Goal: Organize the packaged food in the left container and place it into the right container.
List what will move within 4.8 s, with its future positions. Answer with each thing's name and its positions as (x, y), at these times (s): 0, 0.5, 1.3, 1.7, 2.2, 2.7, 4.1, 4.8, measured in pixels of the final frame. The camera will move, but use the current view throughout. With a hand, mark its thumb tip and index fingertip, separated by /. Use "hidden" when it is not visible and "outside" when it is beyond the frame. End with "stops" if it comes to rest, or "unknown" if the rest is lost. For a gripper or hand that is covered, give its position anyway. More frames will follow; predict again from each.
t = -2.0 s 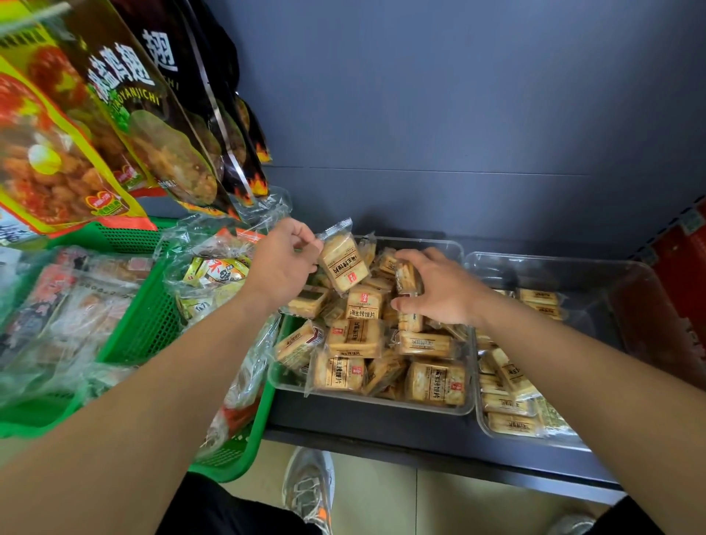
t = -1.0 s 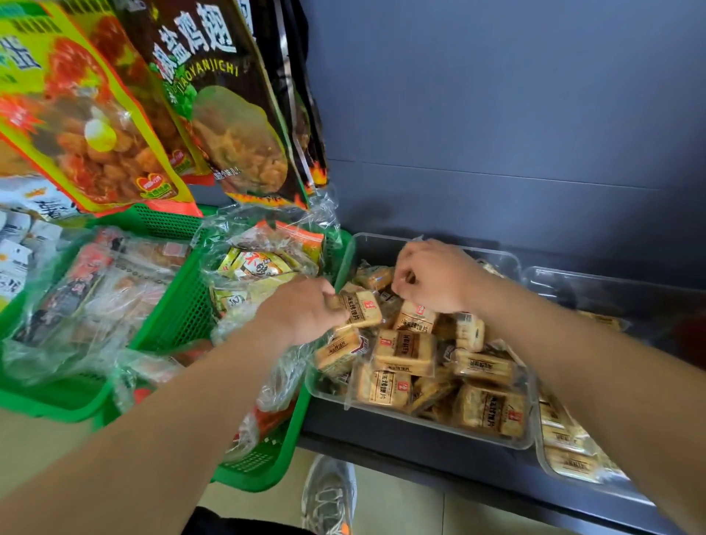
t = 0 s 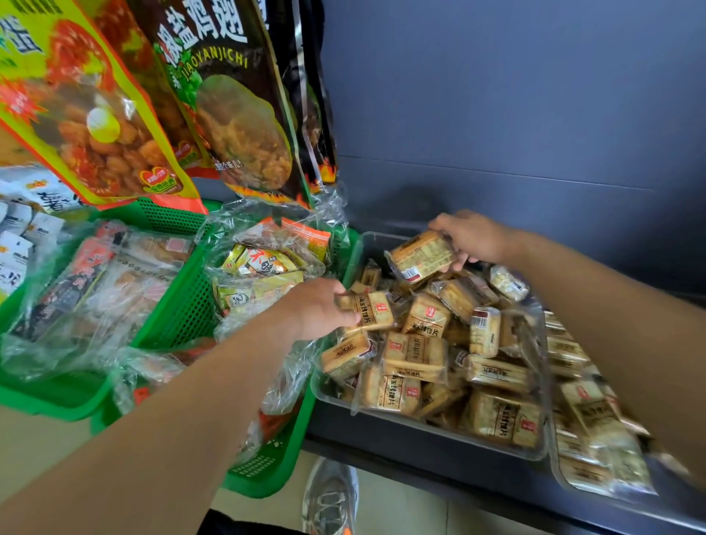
green-label cracker packet: (421, 257) (430, 259) (535, 270) (590, 294) (552, 330) (536, 291) (550, 312) (539, 319)
green-label cracker packet: hidden hidden hidden (538, 341) (538, 341) (538, 341) (493, 331) (486, 335)
left hand: (362, 315)/(346, 295) (361, 320)/(347, 279) (510, 279)/(507, 258) (509, 278)/(499, 253) (441, 266)/(440, 252) (448, 309)/(450, 290) (476, 335)/(466, 305) (472, 349)/(457, 308)
right hand: (431, 224)/(432, 259) (451, 278)/(434, 241) (545, 290)/(549, 244) (584, 287)/(585, 282) (540, 323)/(533, 309) (530, 292)/(529, 270) (544, 305)/(543, 289) (533, 321)/(530, 303)

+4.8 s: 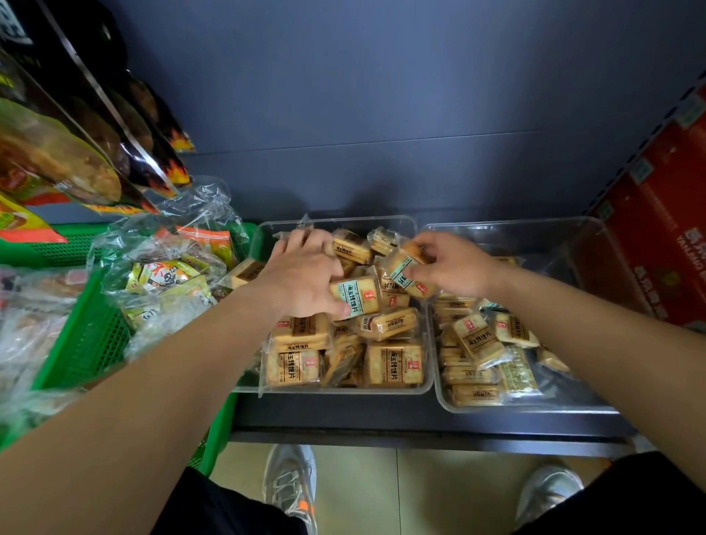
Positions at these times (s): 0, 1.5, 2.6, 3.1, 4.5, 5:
green-label cracker packet: (406, 270) (514, 304) (503, 308) (499, 309) (508, 306) (508, 306)
green-label cracker packet: (355, 296) (453, 258) (455, 265) (472, 273) (560, 323) (562, 321)
brown-label cracker packet: (514, 329) (514, 329) (514, 329) (514, 329) (514, 329) (527, 343)
left hand: (354, 310)/(343, 276) (443, 267)/(447, 240) (449, 274)/(450, 246) (467, 281)/(469, 254) (518, 330)/(511, 318) (523, 349)/(522, 321)
right hand: (402, 273)/(400, 258) (523, 313)/(513, 292) (511, 319)/(509, 298) (505, 305)/(512, 304) (581, 336)/(576, 324) (584, 328)/(572, 314)

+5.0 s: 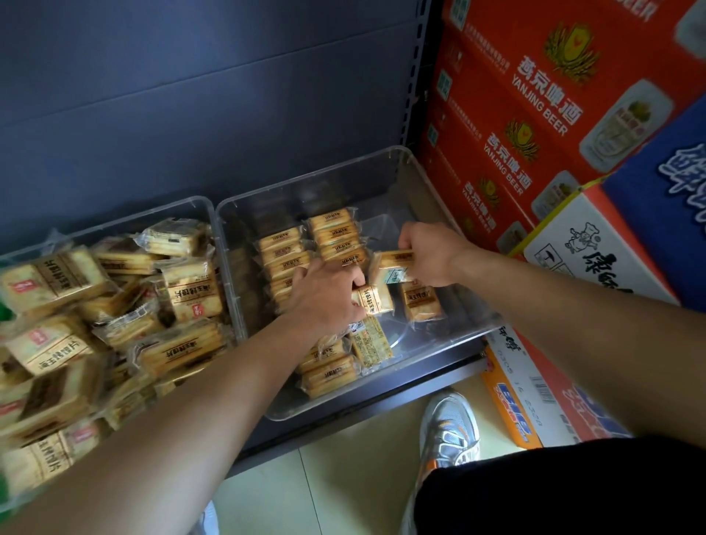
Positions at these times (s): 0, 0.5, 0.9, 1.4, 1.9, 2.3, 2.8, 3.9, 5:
green-label cracker packet: (394, 267) (384, 264) (350, 287) stops
brown-label cracker packet: (373, 299) (348, 268) (298, 251) (286, 238) stops
brown-label cracker packet: (315, 316) (315, 316) (315, 316) (322, 312) (289, 273) (283, 275) stops
green-label cracker packet: (371, 342) (371, 342) (371, 342) (371, 342) (368, 339) (375, 299) hidden (282, 228) (279, 229)
brown-label cracker packet: (420, 301) (420, 301) (420, 301) (420, 301) (420, 301) (420, 301) (420, 301) (334, 247) (335, 234)
left hand: (369, 307)/(364, 277) (330, 280)/(339, 252) (289, 249)/(287, 223) (323, 332)/(332, 287) (285, 266)/(278, 230) (273, 261)/(272, 235) (267, 251)/(266, 220) (279, 247)/(269, 208) (271, 242)/(265, 205)
right hand: (415, 266)/(404, 255) (400, 273)/(390, 253) (367, 301)/(364, 277) (378, 269)/(368, 274) (366, 347)/(352, 309) (381, 300)/(376, 282) (386, 252)/(385, 251) (335, 239)/(344, 220) (346, 223)/(354, 227)

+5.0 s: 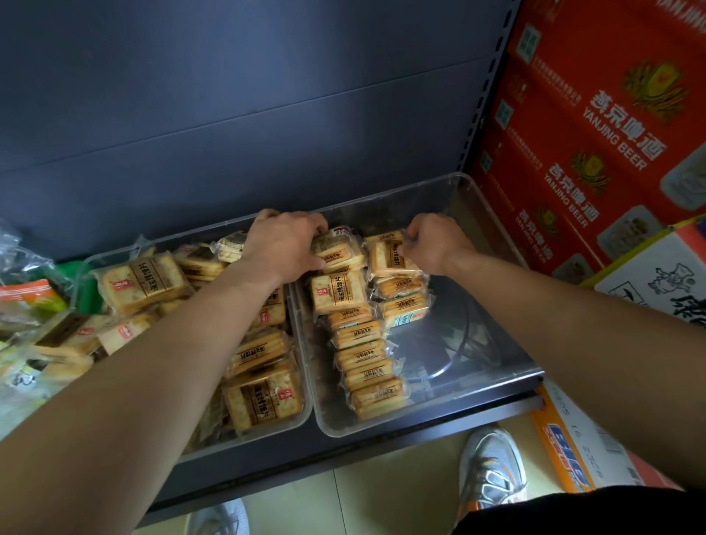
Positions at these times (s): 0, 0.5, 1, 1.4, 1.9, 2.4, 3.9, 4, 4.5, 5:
green-label cracker packet: (336, 247) (333, 237) (333, 242) (387, 271) (412, 327) stops
brown-label cracker packet: (266, 311) (266, 311) (266, 311) (266, 311) (266, 311) (266, 311) (262, 323) (263, 323) (239, 322) (182, 338)
green-label cracker packet: hidden hidden hidden hidden hidden hidden (216, 327) (217, 320) (149, 328) (211, 271)
left hand: (330, 259)/(326, 223) (316, 231)/(320, 230) (326, 247)/(327, 230) (370, 261)/(370, 242) (343, 282)/(347, 271) (329, 262)/(330, 247) (199, 344)/(197, 309) (196, 346)/(195, 316) (129, 322)/(127, 315) (79, 330)/(79, 302)
right hand: (401, 245)/(409, 249) (392, 267)/(397, 243) (388, 262)/(395, 232) (398, 267)/(394, 247) (418, 335)/(426, 315) (403, 300)/(418, 284) (261, 316)/(269, 305) (264, 317)/(271, 304) (242, 310)/(238, 285) (204, 271)/(205, 245)

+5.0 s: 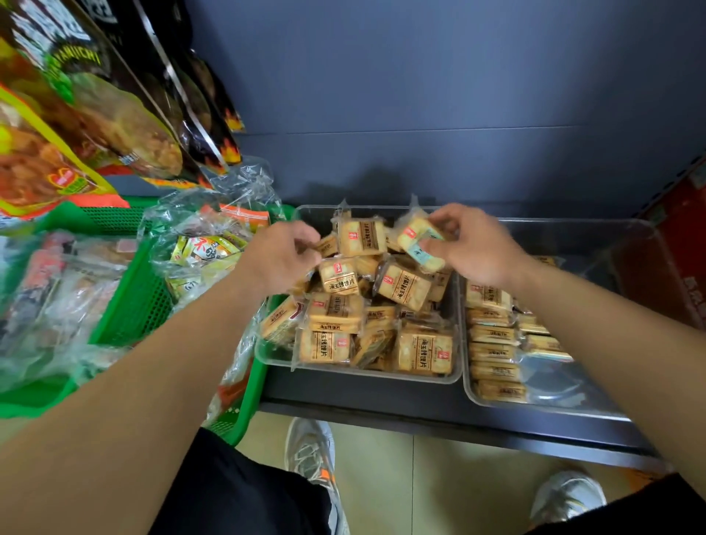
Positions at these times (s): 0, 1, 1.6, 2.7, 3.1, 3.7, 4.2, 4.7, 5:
green-label cracker packet: (421, 243) (425, 267) (428, 276) (418, 277) (411, 277) (404, 280) (436, 276) (441, 285) (432, 312)
brown-label cracker packet: (339, 276) (321, 253) (334, 266) (334, 266) (334, 266) (334, 266) (341, 279) (325, 265) (325, 265)
left hand: (322, 255)/(320, 236) (315, 252)/(303, 250) (343, 339)/(351, 291) (341, 217)/(322, 198) (309, 220)/(314, 218) (291, 224)/(287, 219) (340, 289)/(334, 240) (366, 313)/(373, 305) (386, 325)/(376, 309)
right hand: (420, 241)/(421, 221) (415, 259)/(414, 247) (419, 267)/(418, 254) (409, 271)/(404, 258) (404, 272)/(400, 261) (398, 275)/(396, 259) (431, 268)/(425, 254) (432, 277)/(428, 260) (422, 303)/(415, 291)

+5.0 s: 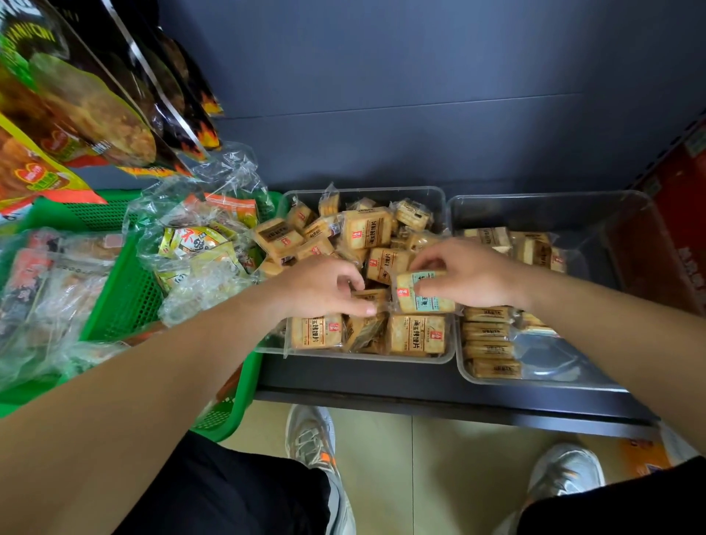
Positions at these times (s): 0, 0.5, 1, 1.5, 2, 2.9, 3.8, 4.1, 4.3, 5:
green-label cracker packet: (422, 292) (449, 249) (437, 262) (427, 250) (331, 320) (381, 333) (409, 293) (485, 277) (559, 288) (561, 345)
brown-label cracker packet: (366, 329) (361, 260) (366, 291) (346, 243) (308, 267) (308, 267) hidden hidden hidden hidden
green-label cracker packet: hidden hidden (306, 330) (306, 330) (308, 327) (312, 322) (326, 287) (372, 275) (446, 282) (500, 288)
left hand: (377, 307)/(366, 292) (355, 278)/(363, 255) (369, 287)/(351, 254) (332, 243)/(326, 230) (289, 327)/(286, 300) (326, 332)/(325, 289) (336, 283)/(343, 254) (378, 260)/(370, 231) (447, 265)/(440, 235) (497, 279)/(492, 254)
right hand: (412, 283)/(405, 272) (440, 240)/(440, 229) (426, 256)/(424, 239) (416, 242)/(418, 228) (320, 318)/(314, 301) (373, 333)/(369, 314) (402, 289)/(401, 280) (483, 275)/(469, 242) (560, 292)/(541, 248) (597, 341)/(574, 332)

